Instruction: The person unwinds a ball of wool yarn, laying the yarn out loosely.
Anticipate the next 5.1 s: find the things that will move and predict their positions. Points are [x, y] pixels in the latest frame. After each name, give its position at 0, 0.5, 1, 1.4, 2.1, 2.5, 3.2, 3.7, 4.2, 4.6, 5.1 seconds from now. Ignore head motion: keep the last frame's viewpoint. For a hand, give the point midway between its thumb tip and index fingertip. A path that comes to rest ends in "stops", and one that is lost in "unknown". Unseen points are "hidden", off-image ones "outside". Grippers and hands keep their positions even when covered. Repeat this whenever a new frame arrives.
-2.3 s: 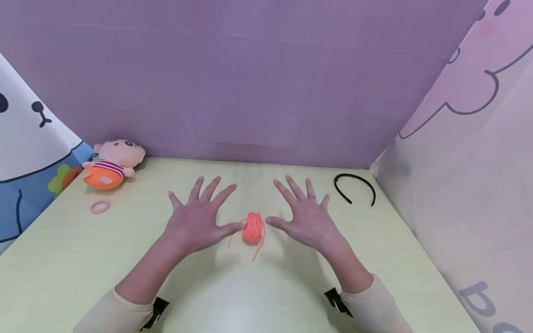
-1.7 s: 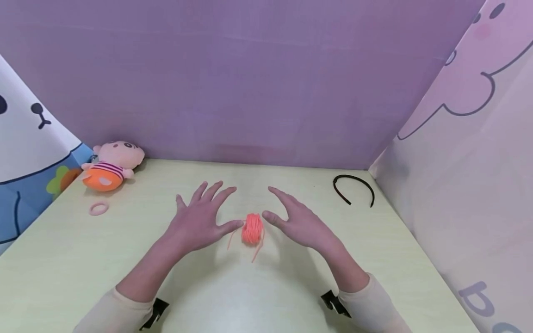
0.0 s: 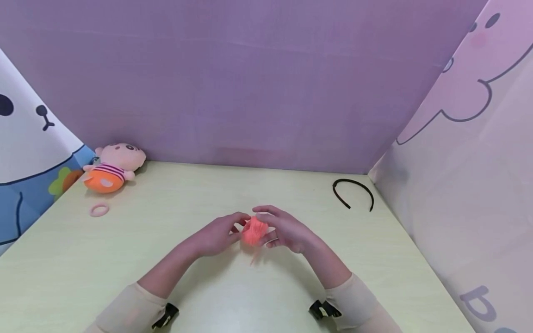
coral pink ball of yarn: [255, 231] [260, 230] [259, 229] [263, 225] [265, 225] stops
left hand: [246, 228] [251, 233] [247, 232] [242, 230] [226, 218] [216, 210] [202, 199] [192, 192] [184, 188] [182, 186] [220, 206]
right hand: [253, 214] [251, 221] [253, 217] [257, 214] [259, 213] stops

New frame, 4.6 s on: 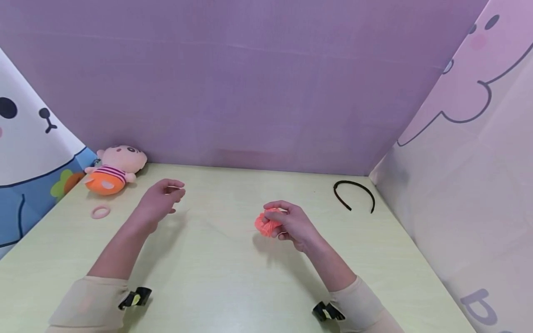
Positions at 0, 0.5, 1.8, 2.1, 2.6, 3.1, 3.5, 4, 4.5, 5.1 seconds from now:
left hand: [183, 188] [221, 208] [255, 234] [255, 233] [245, 225] [233, 216] [226, 209] [216, 201] [207, 194] [190, 182]

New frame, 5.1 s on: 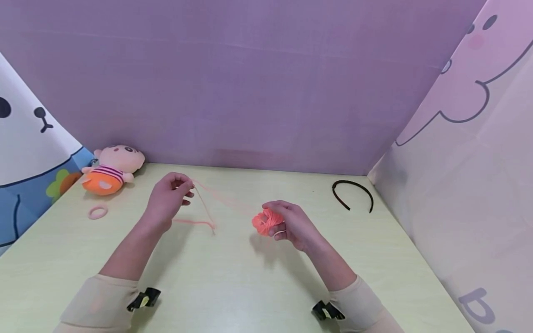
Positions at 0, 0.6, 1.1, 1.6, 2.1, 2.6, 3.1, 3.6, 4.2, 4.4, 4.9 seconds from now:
left hand: [189, 182] [183, 182] [220, 201] [243, 220] [251, 230] [254, 236] [252, 235] [250, 233] [234, 220] [230, 216] [222, 207]

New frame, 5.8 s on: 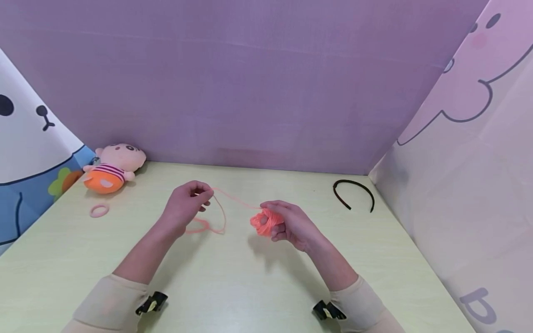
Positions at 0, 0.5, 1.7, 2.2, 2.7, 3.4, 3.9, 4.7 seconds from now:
left hand: [210, 193] [201, 187] [243, 216] [250, 226] [244, 221] [225, 209] [216, 201] [200, 189]

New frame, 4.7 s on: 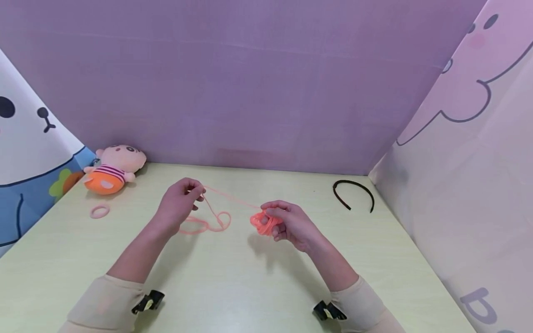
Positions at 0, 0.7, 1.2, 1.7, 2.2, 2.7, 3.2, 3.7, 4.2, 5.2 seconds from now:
left hand: [200, 189] [188, 181] [202, 189] [243, 217] [251, 224] [240, 216] [226, 207] [216, 198] [202, 188] [177, 175]
right hand: [262, 210] [267, 204] [265, 206] [260, 208] [258, 211] [261, 208] [263, 207] [264, 208] [265, 208] [269, 202]

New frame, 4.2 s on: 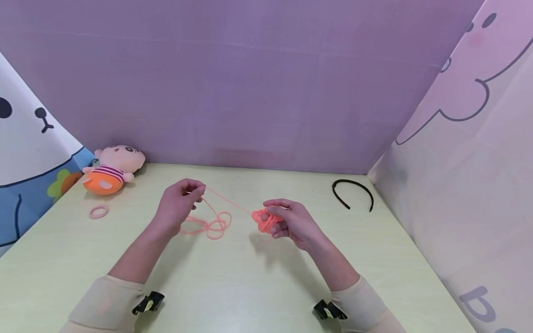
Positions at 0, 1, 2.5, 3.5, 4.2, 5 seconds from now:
left hand: [201, 188] [176, 175] [256, 218] [233, 210] [218, 199] [197, 179]

